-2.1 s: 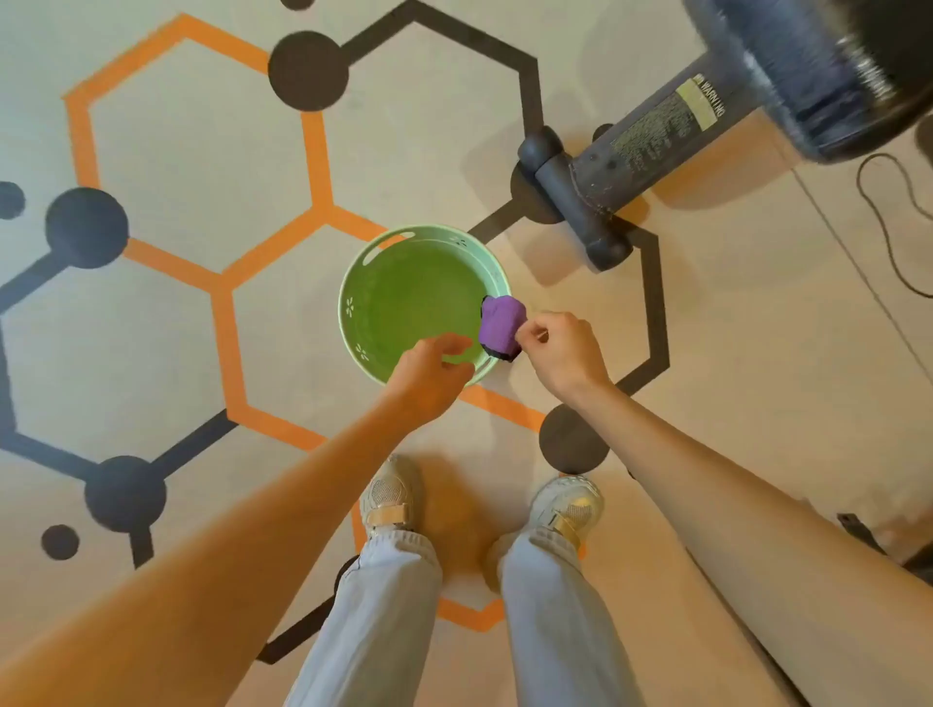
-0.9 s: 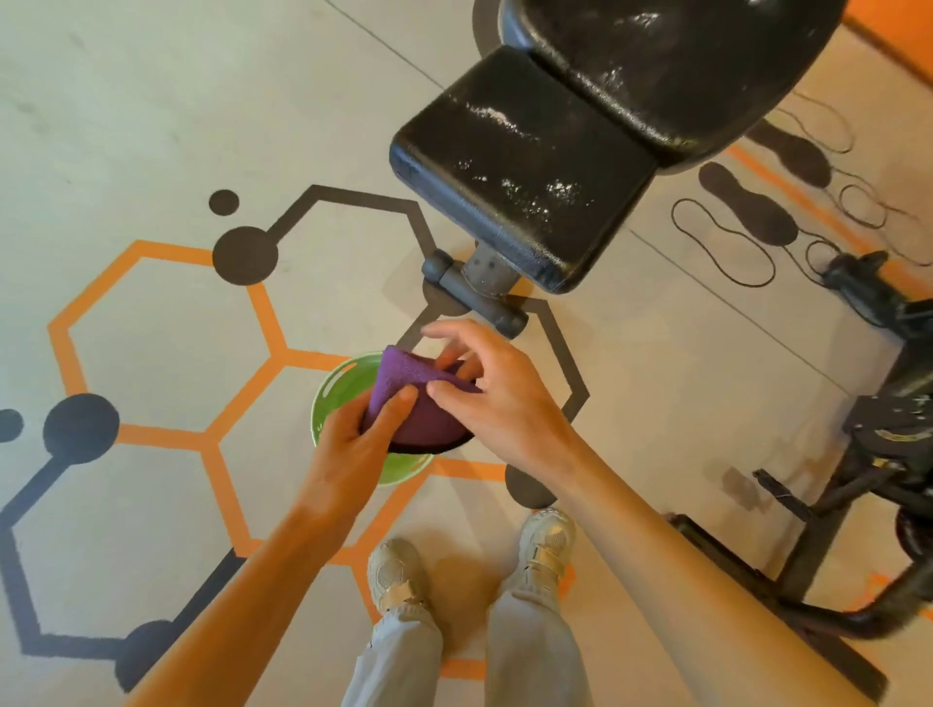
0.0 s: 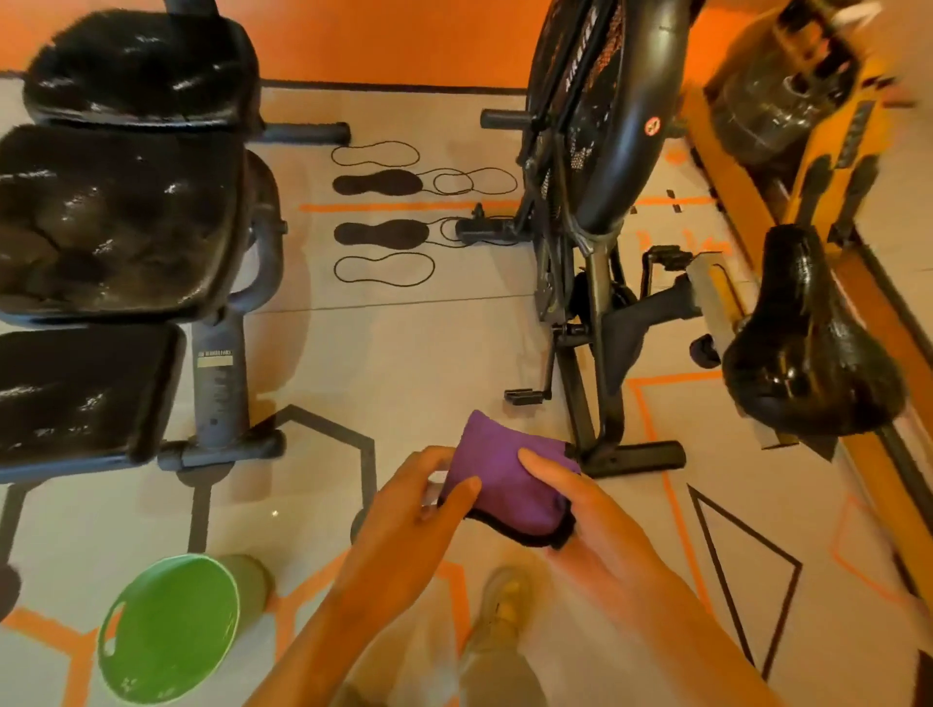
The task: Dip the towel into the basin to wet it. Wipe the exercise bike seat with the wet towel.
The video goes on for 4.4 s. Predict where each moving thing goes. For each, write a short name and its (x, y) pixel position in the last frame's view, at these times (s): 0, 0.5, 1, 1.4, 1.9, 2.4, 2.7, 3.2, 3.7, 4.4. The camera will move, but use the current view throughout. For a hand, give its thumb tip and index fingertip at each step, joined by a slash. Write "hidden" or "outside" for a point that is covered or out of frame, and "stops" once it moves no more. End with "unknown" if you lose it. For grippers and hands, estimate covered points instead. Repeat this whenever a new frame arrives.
purple towel with black trim: (509, 480) outside (861, 345) (840, 339) (846, 331) (845, 369) (852, 316) (875, 330) (879, 355) (812, 305)
left hand: (474, 475)/(466, 452) (824, 358)/(847, 321) (834, 347)/(831, 296) (832, 352)/(820, 308) (823, 352)/(813, 308) (829, 352)/(810, 303) (830, 351)/(810, 303) (827, 349)/(810, 302) (822, 334)/(803, 286) (819, 331)/(797, 287)
right hand: (516, 461)/(498, 445) outside (848, 372)/(869, 324) (853, 349)/(845, 321) (853, 339)/(865, 312) (854, 377)/(855, 346) (878, 314)/(860, 301) (897, 333)/(880, 309) (895, 362)/(877, 337) (825, 324)/(821, 282)

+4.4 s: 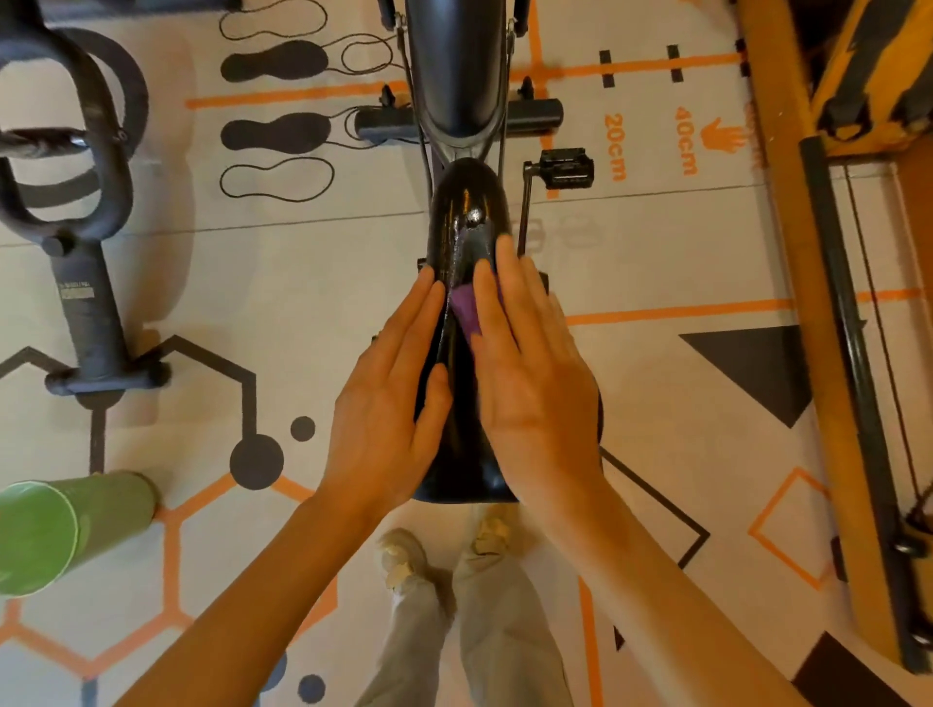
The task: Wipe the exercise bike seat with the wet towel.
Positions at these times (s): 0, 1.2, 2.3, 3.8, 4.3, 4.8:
purple towel with black trim: (468, 309) (441, 190) (408, 309) (411, 473) (427, 381) (370, 341)
left hand: (440, 360)/(434, 282) (404, 407)/(378, 334) (387, 460)/(344, 382) (378, 453)/(344, 379) (376, 456)/(345, 378) (369, 482)/(333, 417)
right hand: (482, 341)/(494, 269) (445, 167)/(442, 118) (396, 299)/(406, 286) (417, 494)/(428, 424) (418, 377)/(437, 312) (360, 340)/(366, 304)

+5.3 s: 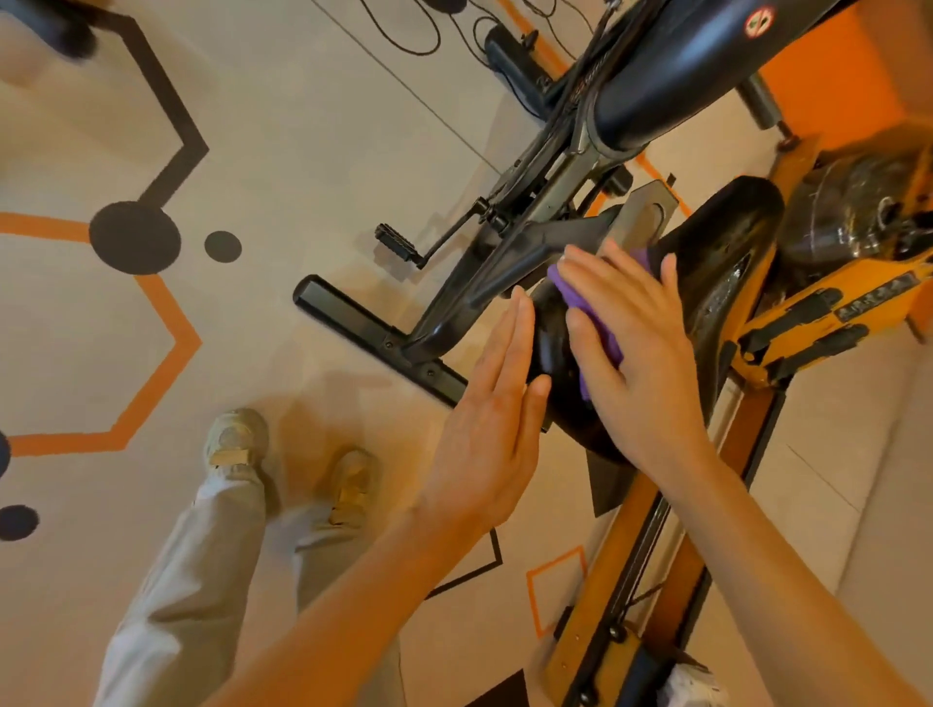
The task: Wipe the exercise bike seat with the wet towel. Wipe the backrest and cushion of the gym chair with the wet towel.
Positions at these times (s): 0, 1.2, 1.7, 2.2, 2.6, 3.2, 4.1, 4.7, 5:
purple towel with black trim: (592, 313) (569, 374) (557, 357) (568, 351) (537, 427) (348, 415) (402, 97) outside outside
left hand: (552, 376)/(530, 290) (531, 414)/(513, 344) (511, 385)/(513, 323) (518, 385)/(519, 319) (461, 414)/(468, 356) outside outside outside outside
right hand: (575, 304)/(559, 264) (551, 411)/(528, 359) (537, 381)/(531, 329) (528, 374)/(547, 300) (542, 461)/(532, 389) (338, 452)/(327, 396) (390, 93)/(390, 104) outside outside

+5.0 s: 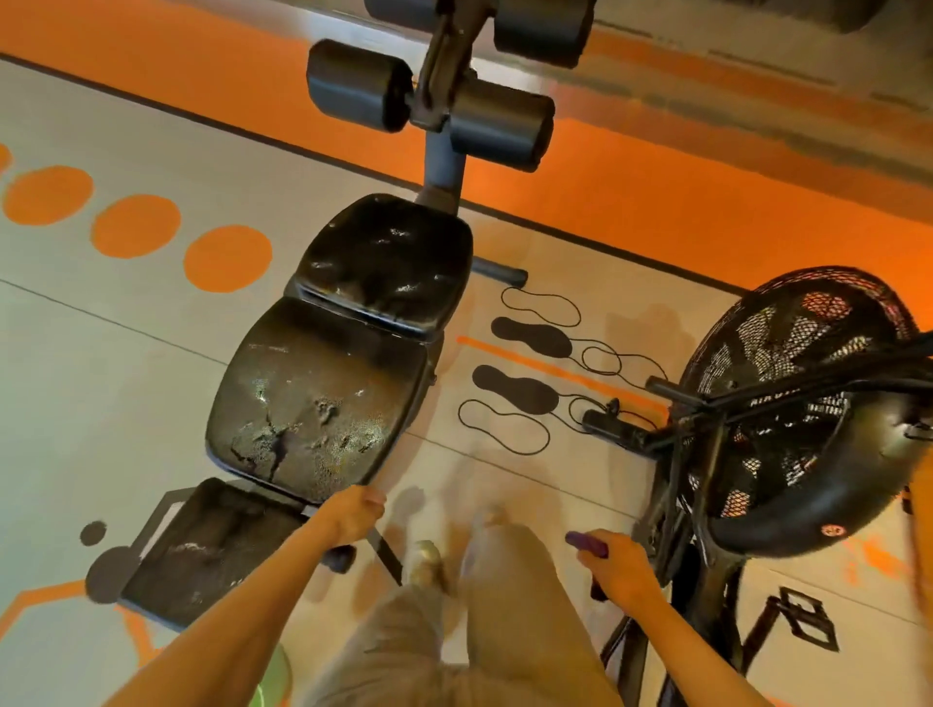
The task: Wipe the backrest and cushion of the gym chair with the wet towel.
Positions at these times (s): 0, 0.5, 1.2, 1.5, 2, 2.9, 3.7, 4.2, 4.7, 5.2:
purple towel with black trim: (588, 545) (557, 393) (482, 275) (467, 249) (454, 208) (439, 209) (432, 207) (422, 239) (410, 213) (407, 202)
left hand: (375, 510)/(384, 510) (404, 424)/(412, 420) (410, 292)/(418, 292) (423, 262)/(427, 262) (430, 240)/(423, 226) (427, 246)/(415, 231) (403, 247)/(384, 233) stops
right hand: (583, 555)/(575, 554) (553, 400)/(549, 400) (478, 280)/(471, 279) (461, 252)/(457, 252) (452, 211)/(447, 206) (441, 208)/(444, 202) (433, 212)/(437, 204) (421, 251)/(419, 236) (413, 217)/(413, 207) (406, 207)/(411, 196)

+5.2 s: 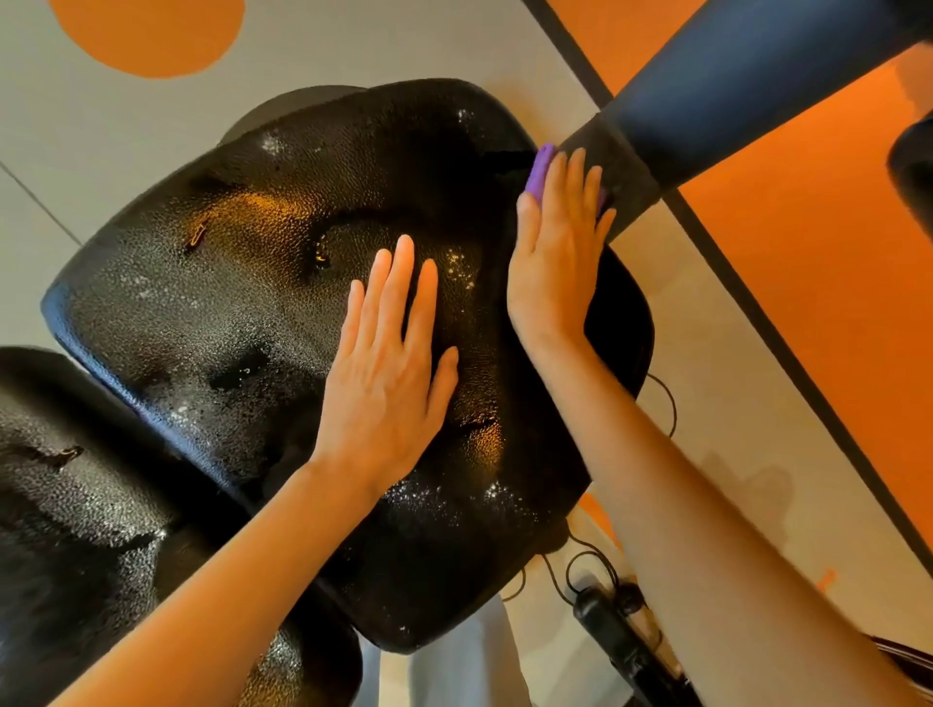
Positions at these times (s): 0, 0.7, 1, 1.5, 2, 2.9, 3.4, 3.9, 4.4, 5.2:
purple towel with black trim: (542, 175) (531, 142) (469, 190) (496, 108) (393, 227) (441, 76) (371, 86) (282, 131) (229, 139) (322, 251)
left hand: (449, 339)/(423, 256) (366, 308)/(328, 227) (367, 311)/(328, 229) (366, 308)/(329, 228) (316, 304)/(257, 218) (316, 299)/(253, 212) (314, 298)/(254, 213) (315, 301)/(257, 214) (150, 387)/(62, 309) (162, 381)/(69, 307)
right hand: (532, 197)/(562, 159) (522, 152)/(556, 120) (468, 215)/(490, 163) (478, 129)/(516, 86) (383, 267)/(396, 203) (441, 91)/(469, 43) (364, 115)/(386, 52) (295, 165)/(275, 99) (239, 174)/(217, 103) (328, 282)/(307, 212)

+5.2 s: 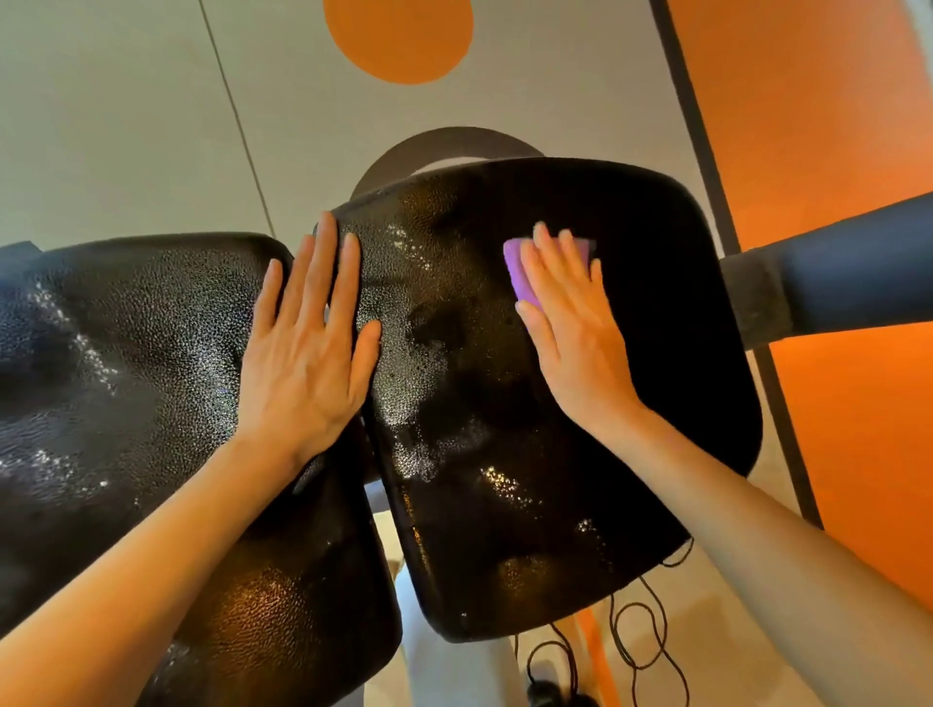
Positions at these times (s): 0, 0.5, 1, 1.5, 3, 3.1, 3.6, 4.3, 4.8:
purple towel with black trim: (531, 268) (471, 166) (458, 184) (476, 317) (405, 203) (426, 328) (418, 323) (412, 342) (398, 379)
left hand: (376, 316)/(344, 232) (373, 315)/(341, 231) (373, 317)/(343, 233) (372, 316)/(339, 231) (342, 354)/(308, 268) (333, 370)/(303, 288) (325, 368)/(296, 287) (309, 385)/(267, 301) (311, 383)/(268, 300)
right hand: (525, 294)/(533, 235) (461, 187)/(475, 128) (455, 220)/(469, 153) (474, 359)/(475, 294) (402, 239)/(417, 171) (425, 367)/(431, 299) (412, 353)/(413, 290) (412, 380)/(412, 314) (394, 411)/(392, 344)

